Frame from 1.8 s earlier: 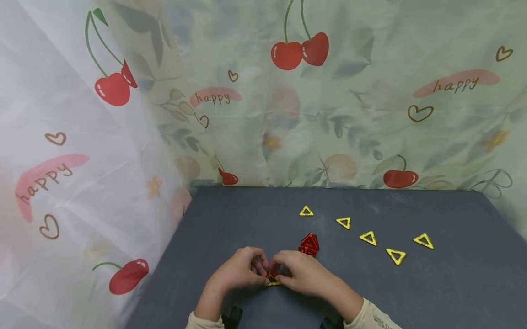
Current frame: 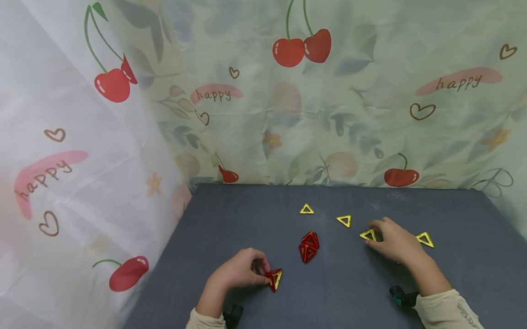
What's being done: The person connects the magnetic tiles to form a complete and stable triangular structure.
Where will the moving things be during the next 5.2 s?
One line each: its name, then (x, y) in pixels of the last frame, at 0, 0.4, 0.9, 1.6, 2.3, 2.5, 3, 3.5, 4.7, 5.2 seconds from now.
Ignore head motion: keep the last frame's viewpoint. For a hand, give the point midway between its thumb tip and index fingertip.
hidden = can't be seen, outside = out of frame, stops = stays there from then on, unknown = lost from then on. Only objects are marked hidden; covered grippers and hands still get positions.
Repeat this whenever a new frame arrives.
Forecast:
yellow triangular magnetic tile: (369, 236) (366, 240) (357, 255) (336, 275) (309, 284) (303, 285) (295, 281) (292, 283) (285, 282) (285, 283)
right hand: (362, 233) (362, 238) (352, 253) (331, 273) (306, 281) (299, 282) (295, 280) (295, 281) (283, 277) (291, 258)

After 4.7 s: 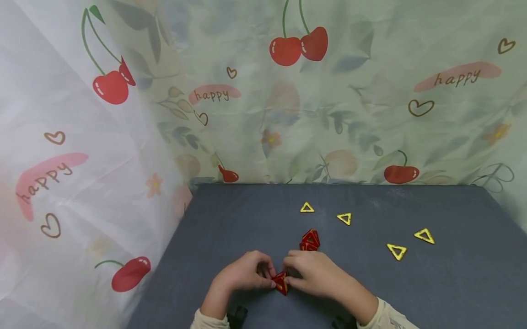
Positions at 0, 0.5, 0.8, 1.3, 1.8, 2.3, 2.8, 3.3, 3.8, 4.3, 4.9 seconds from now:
yellow triangular magnetic tile: (307, 208) (307, 208) (307, 208) (307, 208) (307, 208) (306, 208) (309, 217) stops
yellow triangular magnetic tile: (345, 218) (345, 218) (345, 218) (345, 218) (344, 218) (344, 218) (344, 221) (335, 219) (320, 219) (319, 218) (315, 214)
left hand: (274, 278) (274, 264) (279, 248) (288, 226) (301, 210) (306, 208) (306, 215) (307, 218) (308, 219) (308, 219) (312, 212)
right hand: (283, 275) (291, 257) (308, 233) (330, 212) (342, 212) (344, 219) (343, 222) (333, 219) (319, 217) (318, 216) (314, 212)

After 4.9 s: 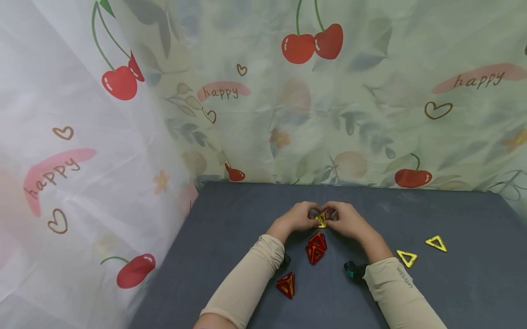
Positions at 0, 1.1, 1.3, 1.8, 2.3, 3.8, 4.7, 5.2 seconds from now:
yellow triangular magnetic tile: (408, 258) (408, 258) (408, 258) (411, 258) (407, 259) (351, 238) (335, 231) (329, 228)
right hand: (321, 214) (363, 234) (379, 244) (400, 261) (399, 261) (346, 236) (330, 230) (326, 228)

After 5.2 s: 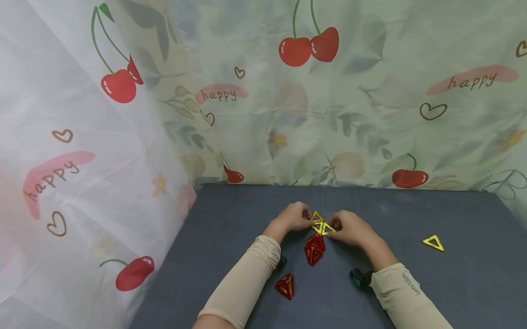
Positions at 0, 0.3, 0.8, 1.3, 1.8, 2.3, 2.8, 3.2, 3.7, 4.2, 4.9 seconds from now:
yellow triangular magnetic tile: (434, 243) (434, 243) (434, 243) (434, 243) (434, 243) (434, 243) (434, 243) (434, 243) (434, 243) (433, 242) (407, 235)
right hand: (324, 229) (325, 228) (321, 221) (321, 219) (321, 218) (336, 222) (375, 229) (415, 233) (433, 249) (432, 247) (407, 236)

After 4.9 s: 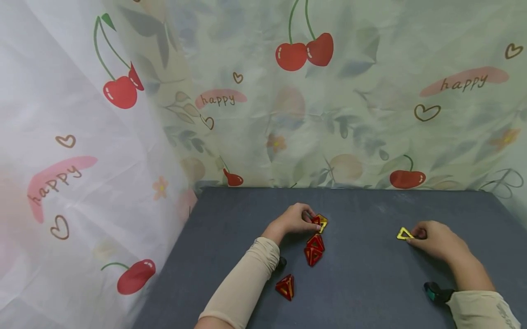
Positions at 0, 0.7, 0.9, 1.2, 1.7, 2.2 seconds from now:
yellow triangular magnetic tile: (404, 235) (353, 229) (342, 228) (331, 227) (329, 226) (322, 223)
right hand: (405, 236) (354, 229) (342, 229) (333, 228) (330, 226) (321, 218)

